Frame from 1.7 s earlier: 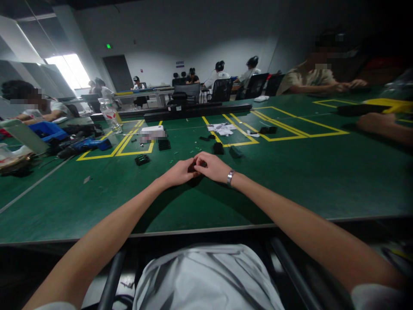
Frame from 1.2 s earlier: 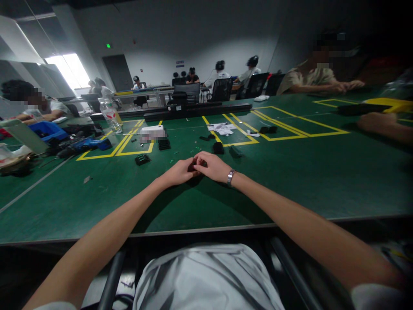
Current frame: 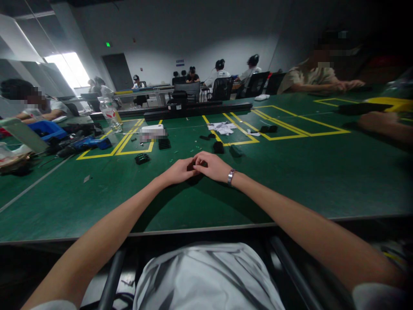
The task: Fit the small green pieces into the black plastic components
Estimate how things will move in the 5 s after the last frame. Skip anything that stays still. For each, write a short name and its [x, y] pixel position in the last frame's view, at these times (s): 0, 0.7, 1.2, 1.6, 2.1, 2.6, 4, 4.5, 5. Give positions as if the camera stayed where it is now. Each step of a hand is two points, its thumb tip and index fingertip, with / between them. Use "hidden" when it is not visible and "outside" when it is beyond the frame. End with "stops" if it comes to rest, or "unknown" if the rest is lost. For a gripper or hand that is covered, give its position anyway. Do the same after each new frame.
right hand: [196, 166]/[198, 168] [195, 166]/[198, 168] [196, 167]/[198, 169] [195, 166]/[197, 169] [196, 165]/[198, 167] [196, 163]/[197, 165] [197, 158]/[198, 163] stops

